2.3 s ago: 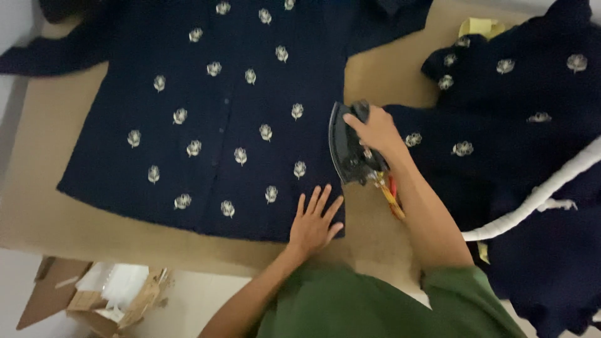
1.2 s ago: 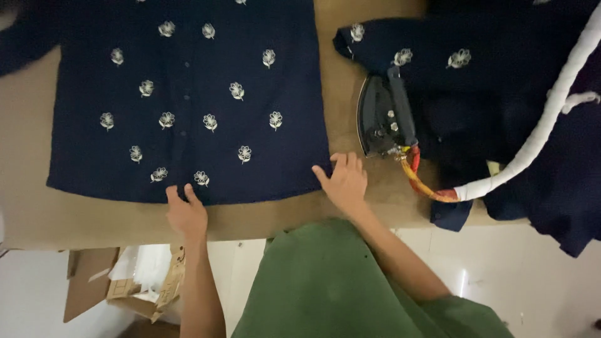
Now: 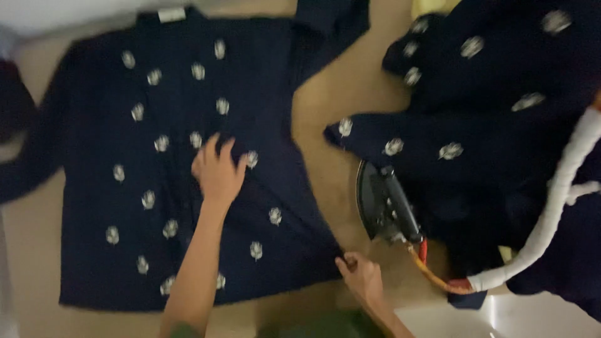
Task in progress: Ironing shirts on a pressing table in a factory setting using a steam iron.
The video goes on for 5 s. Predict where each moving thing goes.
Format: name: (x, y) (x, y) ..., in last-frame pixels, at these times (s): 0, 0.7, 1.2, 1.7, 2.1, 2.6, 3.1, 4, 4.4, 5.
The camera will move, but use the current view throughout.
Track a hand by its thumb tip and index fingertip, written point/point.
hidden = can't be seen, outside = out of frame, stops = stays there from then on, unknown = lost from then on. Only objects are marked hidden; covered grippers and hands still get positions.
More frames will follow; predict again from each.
black steam iron with hose: (385, 204) (385, 204) (385, 204) (385, 204) (385, 204) (376, 201) (311, 126) (312, 197) (245, 155) (233, 288)
navy shirt with white flowers: (183, 164) (182, 159) (190, 159) (189, 158) (193, 157) (198, 174) stops
left hand: (245, 154)/(233, 139) (309, 54)/(305, 44) (291, 124)/(275, 100) (292, 120)/(289, 99) (314, 119)/(305, 84) (329, 239)/(321, 210) (345, 276)/(343, 250) (212, 179)/(198, 161) (233, 245)/(216, 223) (159, 327)/(132, 328)
right hand: (338, 263)/(345, 263) (339, 273)/(347, 278) (339, 273)/(350, 277) (339, 272)/(349, 273) (342, 275)/(354, 285) (357, 174)/(370, 169) (273, 101)/(293, 90) (279, 181)/(301, 179) (200, 156)/(219, 146) outside/(194, 300)

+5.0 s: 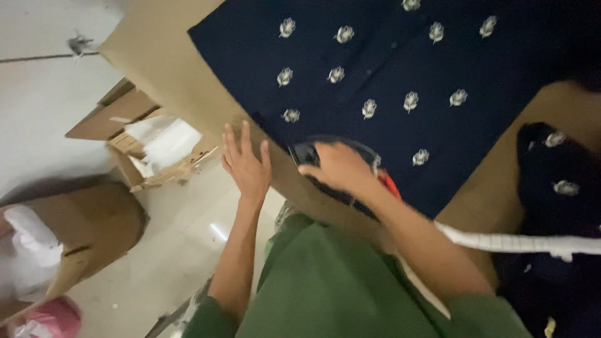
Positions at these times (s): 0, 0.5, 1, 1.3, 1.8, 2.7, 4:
black steam iron with hose: (336, 169) (411, 226) (486, 218) (493, 220) (493, 220) (484, 224) (307, 148)
navy shirt with white flowers: (394, 66) (394, 66) (394, 66) (380, 48) (386, 43) (390, 58) (390, 58)
left hand: (265, 143)/(246, 123) (310, 160)/(287, 135) (334, 191)/(349, 182) (336, 183)/(335, 179) (305, 156)/(316, 143) (295, 150)/(304, 141) (219, 44)/(206, 63)
right hand: (299, 168)/(318, 150) (391, 245)/(406, 231) (496, 210)/(526, 215) (404, 210)/(412, 216) (426, 207)/(450, 211) (534, 182)/(526, 211) (265, 121)/(288, 122)

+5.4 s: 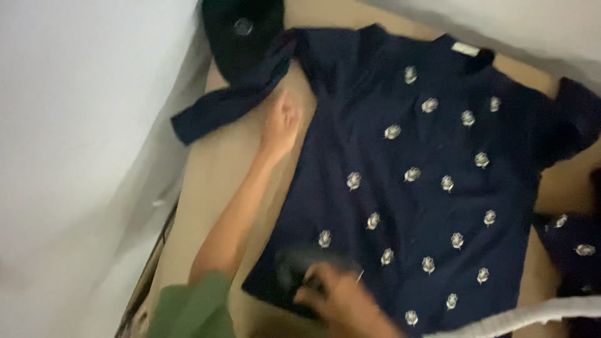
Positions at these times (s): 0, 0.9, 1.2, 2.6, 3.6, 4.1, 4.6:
black steam iron with hose: (317, 277) (326, 306) (379, 254) (557, 327) (584, 310) stops
navy shirt with white flowers: (418, 188) (432, 208) (437, 209) (442, 219) (442, 219) (372, 308) outside
left hand: (299, 112)/(287, 93) (303, 183)/(282, 167) (303, 171)/(295, 172) (422, 337)/(428, 314) outside (329, 239)/(325, 230) outside
right hand: (299, 295)/(307, 278) (301, 302)/(311, 289) (379, 220)/(393, 221) (559, 304)/(561, 305) outside (459, 337)/(464, 331) outside

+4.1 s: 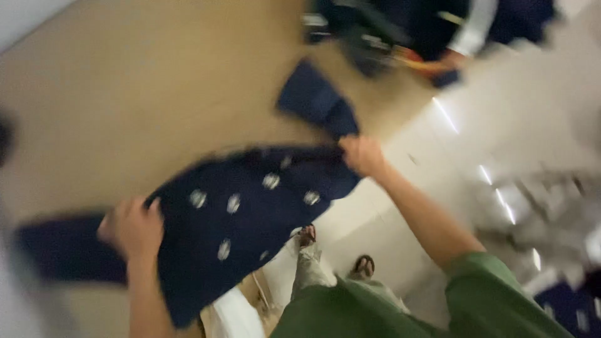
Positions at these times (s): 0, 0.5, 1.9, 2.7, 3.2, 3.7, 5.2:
black steam iron with hose: (364, 45) (364, 45) (364, 45) (370, 49) (246, 135) (170, 102) (170, 102)
navy shirt with white flowers: (244, 211) (493, 320) hidden hidden hidden hidden hidden
navy shirt with white flowers: (441, 19) (441, 19) (441, 19) (441, 19) outside (423, 82) outside
left hand: (158, 205)/(151, 202) (479, 211)/(481, 207) (378, 138)/(370, 130) (418, 38)/(400, 32) (264, 91)/(250, 102) (341, 17)/(325, 14) outside
right hand: (347, 159)/(348, 151) outside unknown

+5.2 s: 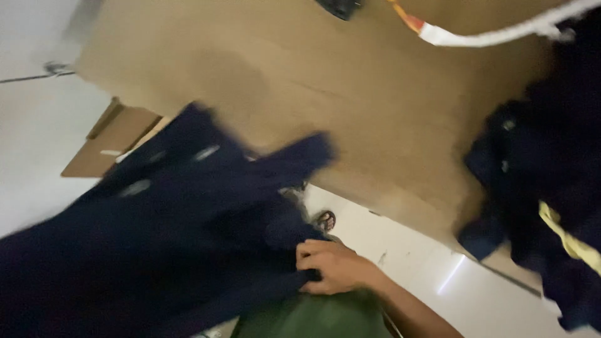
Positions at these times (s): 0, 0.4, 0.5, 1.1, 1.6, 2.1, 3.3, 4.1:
black steam iron with hose: (340, 6) (340, 6) (340, 6) (340, 6) (340, 6) (340, 6) outside (446, 108)
navy shirt with white flowers: (160, 249) (177, 153) (205, 124) (223, 106) (217, 90) (230, 81) (232, 67) (232, 67)
left hand: (53, 215)/(67, 204) (90, 41)/(101, 21) (139, 28)/(134, 30) (158, 37)/(158, 38) (181, 9)/(165, 16) outside/(194, 0) (287, 83)/(285, 62) (256, 103)/(274, 86)
right hand: (303, 288)/(304, 275) (409, 176)/(401, 169) (422, 142)/(422, 143) (428, 114)/(436, 129) (424, 123)/(422, 133) (448, 94)/(449, 106) outside (444, 67)/(462, 83)

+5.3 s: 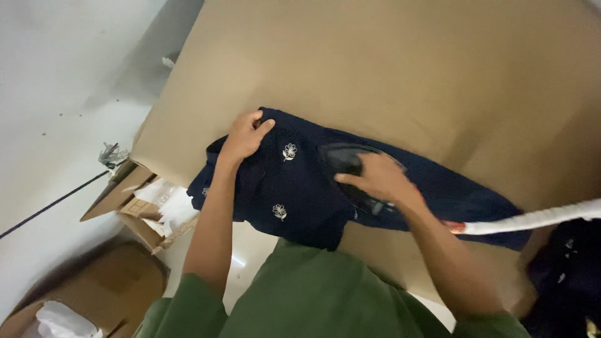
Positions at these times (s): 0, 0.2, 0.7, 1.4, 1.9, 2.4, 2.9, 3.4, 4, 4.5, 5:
black steam iron with hose: (364, 177) (317, 138) (429, 192) (558, 167) (558, 144) (558, 144) (558, 144) (558, 144) (558, 144) (558, 144) (556, 163)
navy shirt with white flowers: (305, 183) (303, 188) (304, 184) (387, 200) (443, 244) (400, 267) (424, 330) outside (444, 262) (450, 252) (441, 257)
left hand: (270, 121)/(261, 132) (267, 121)/(258, 113) (218, 198)/(190, 178) (408, 166)/(393, 157) (497, 289)/(495, 261) outside (352, 321)/(377, 309) (323, 310)/(345, 297) (257, 148)/(247, 143) (255, 140)/(243, 152) (262, 161)/(252, 165)
right hand: (332, 174)/(356, 174) (283, 132)/(305, 125) (411, 176)/(444, 189) (558, 146)/(580, 164) (585, 247)/(562, 206) outside outside (462, 325)/(464, 308) (518, 219)/(523, 232) (490, 205)/(492, 213) (579, 145)/(579, 161)

